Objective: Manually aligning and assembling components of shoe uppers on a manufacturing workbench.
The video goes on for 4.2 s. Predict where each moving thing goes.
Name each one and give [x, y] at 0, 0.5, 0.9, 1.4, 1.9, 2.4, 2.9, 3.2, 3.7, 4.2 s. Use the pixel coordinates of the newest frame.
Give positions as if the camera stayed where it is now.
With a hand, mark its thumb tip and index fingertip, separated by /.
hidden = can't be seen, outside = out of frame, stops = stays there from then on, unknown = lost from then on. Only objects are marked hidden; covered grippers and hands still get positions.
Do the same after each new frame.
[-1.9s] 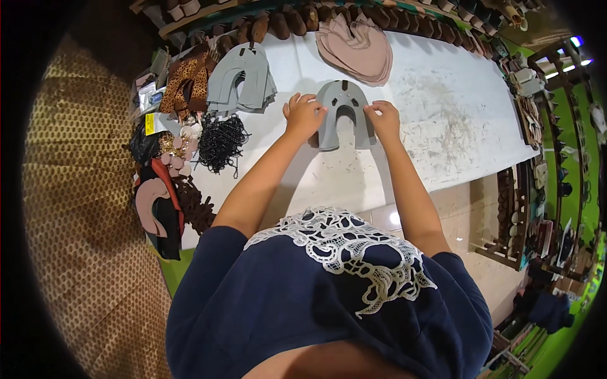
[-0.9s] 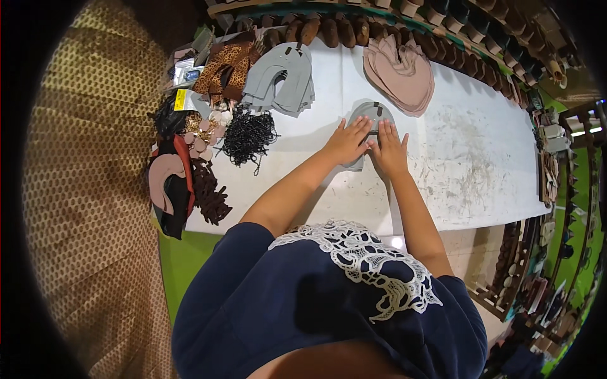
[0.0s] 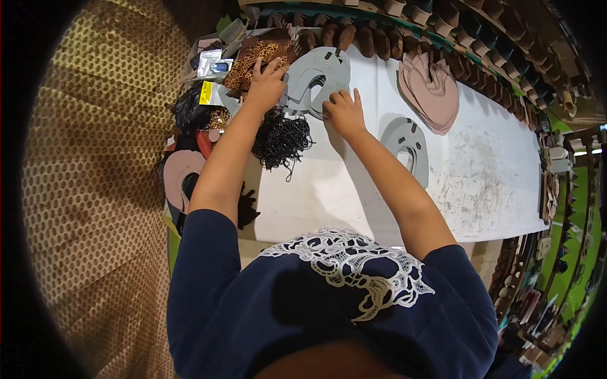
grey U-shaped shoe upper: [327, 64] [326, 72] [328, 156] [329, 167] stops
small dark brown strip: hidden hidden hidden hidden hidden hidden [257, 191] [272, 182] [304, 180] [324, 188]
left hand: [279, 92]/[283, 86] [295, 93]/[295, 89] [308, 198]/[306, 194] [330, 192]/[322, 165] [322, 196]/[310, 172] [263, 190]/[262, 183] [244, 182]/[245, 176] [267, 186]/[267, 182] [301, 187]/[301, 177] [321, 190]/[321, 189]
right hand: [329, 113]/[329, 107] [347, 106]/[346, 100] [357, 194]/[356, 189] [331, 191]/[337, 167] [336, 193]/[348, 172] [283, 186]/[279, 178] [266, 192]/[263, 186] [278, 186]/[278, 179] [308, 184]/[309, 179] [328, 192]/[332, 188]

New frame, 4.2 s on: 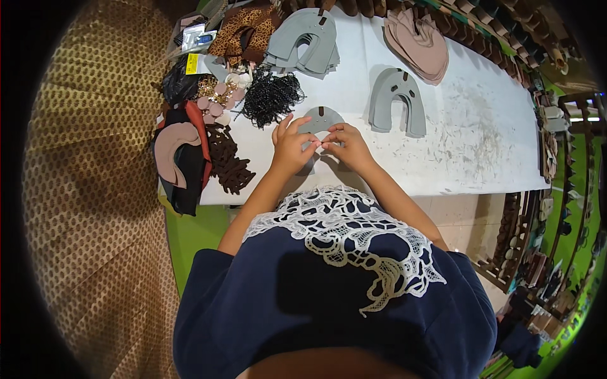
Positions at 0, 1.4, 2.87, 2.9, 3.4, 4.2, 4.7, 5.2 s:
grey U-shaped shoe upper: [322, 119] [322, 120] [334, 127] [334, 127] [332, 126] [329, 121] stops
small dark brown strip: [320, 143] [331, 123] hidden hidden [336, 129] stops
left hand: [316, 145]/[316, 144] [318, 124]/[310, 113] [328, 145]/[327, 130] [328, 145]/[327, 129] [324, 140]/[322, 126] [326, 123]/[312, 118] [315, 123]/[306, 116] [324, 138]/[325, 119]
right hand: [323, 147]/[327, 143] [334, 126]/[336, 123] [339, 144]/[342, 128] [340, 144]/[342, 128] [336, 142]/[340, 127] stops

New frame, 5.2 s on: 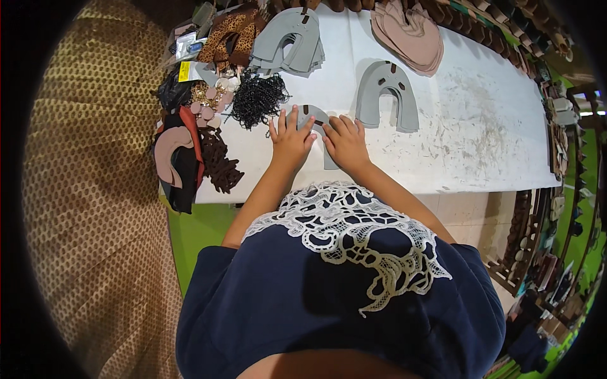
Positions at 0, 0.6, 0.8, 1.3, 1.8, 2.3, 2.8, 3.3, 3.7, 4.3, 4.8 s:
small dark brown strip: hidden hidden hidden hidden hidden hidden hidden [255, 141] [280, 135] [300, 130] [296, 127]
left hand: [313, 137]/[313, 118] [288, 131]/[279, 117] [288, 134]/[280, 118] [312, 145]/[306, 123] [314, 145]/[306, 123] [264, 155]/[264, 150] [223, 159]/[223, 152] [254, 147]/[251, 145] [279, 139]/[277, 136] [295, 136]/[293, 133] [294, 130]/[293, 127]
right hand: [326, 139]/[325, 126] [326, 138]/[325, 125] [326, 138]/[325, 125] [322, 140]/[320, 121] [323, 139]/[321, 121] [284, 146]/[280, 136] [250, 162]/[246, 157] [263, 146]/[264, 141] [286, 142]/[289, 138] [320, 136]/[320, 127] [321, 136]/[319, 127]

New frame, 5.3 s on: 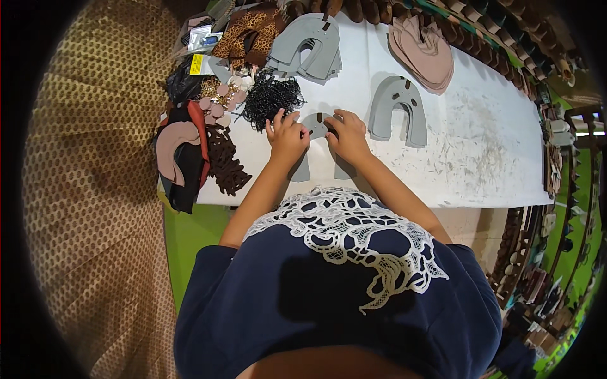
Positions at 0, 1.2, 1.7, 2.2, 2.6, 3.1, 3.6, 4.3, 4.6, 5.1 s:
left hand: [304, 134]/[302, 133] [314, 148]/[311, 133] stops
right hand: [330, 136]/[328, 120] [314, 131]/[319, 123] [311, 128]/[319, 119] [310, 124]/[311, 122] [318, 124]/[315, 122] [319, 123]/[318, 123] [316, 115]/[317, 110] [317, 128]/[324, 117] [329, 122]/[332, 115] [341, 139]/[341, 129]

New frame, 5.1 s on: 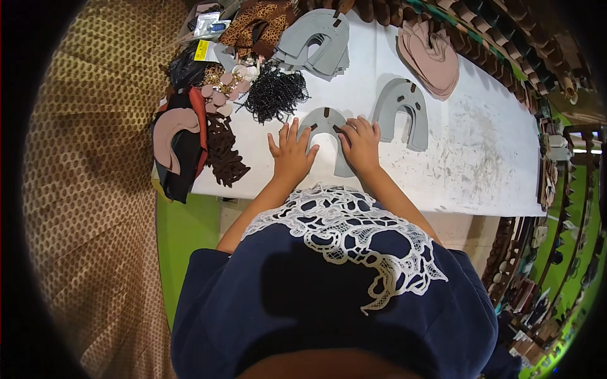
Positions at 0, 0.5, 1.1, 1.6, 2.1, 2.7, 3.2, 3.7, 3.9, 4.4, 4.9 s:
grey U-shaped shoe upper: [325, 122] [325, 122] [325, 122] [325, 122] [325, 122] [325, 122] [325, 122] [346, 132] [378, 132] [408, 98] [408, 96]
small dark brown strip: [337, 129] [337, 129] [337, 129] [337, 129] [337, 129] [337, 129] [337, 129] [372, 137] [388, 142] [416, 107] [416, 106]
small dark brown strip: [314, 127] [314, 127] [314, 127] [314, 127] [314, 127] [314, 127] [314, 127] [330, 133] [362, 136] [396, 100] [397, 100]
left hand: [316, 147]/[308, 130] [315, 147]/[308, 128] [318, 147]/[317, 125] [318, 146]/[314, 125] [315, 145]/[312, 127] [315, 143]/[314, 122] [305, 134]/[299, 121] [318, 132]/[312, 130] [350, 135]/[343, 133] [387, 101]/[380, 102] [394, 123]/[401, 99]
right hand: [342, 137]/[343, 127] [340, 138]/[340, 130] [332, 142]/[334, 128] [334, 141]/[336, 129] [336, 140]/[339, 132] [331, 141]/[333, 125] [342, 133]/[347, 122] [367, 137]/[368, 133] [397, 144]/[400, 140] [423, 110]/[424, 111] [397, 118]/[407, 100]

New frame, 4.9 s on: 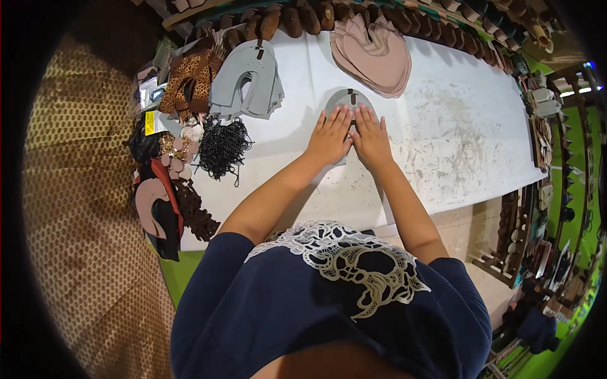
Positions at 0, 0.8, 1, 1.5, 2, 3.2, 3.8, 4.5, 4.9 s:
grey U-shaped shoe upper: [252, 60] [252, 60] [252, 60] [253, 61] [247, 87] [267, 171] stops
small dark brown strip: hidden hidden hidden hidden hidden hidden hidden [199, 195] [219, 193]
left hand: [351, 138]/[350, 111] [293, 129]/[294, 119] [229, 111]/[229, 101] [220, 98]/[222, 98] [231, 116]/[230, 115] [277, 190]/[269, 166] [230, 208]/[230, 202] [195, 207]/[190, 202] [215, 196]/[213, 193]
right hand: [352, 132]/[358, 109] [326, 119]/[328, 105] [280, 117]/[274, 103] [275, 105]/[275, 103] [281, 118]/[286, 115] [275, 189]/[277, 163] [246, 194]/[246, 185] [201, 197]/[200, 193] [220, 199]/[225, 194]

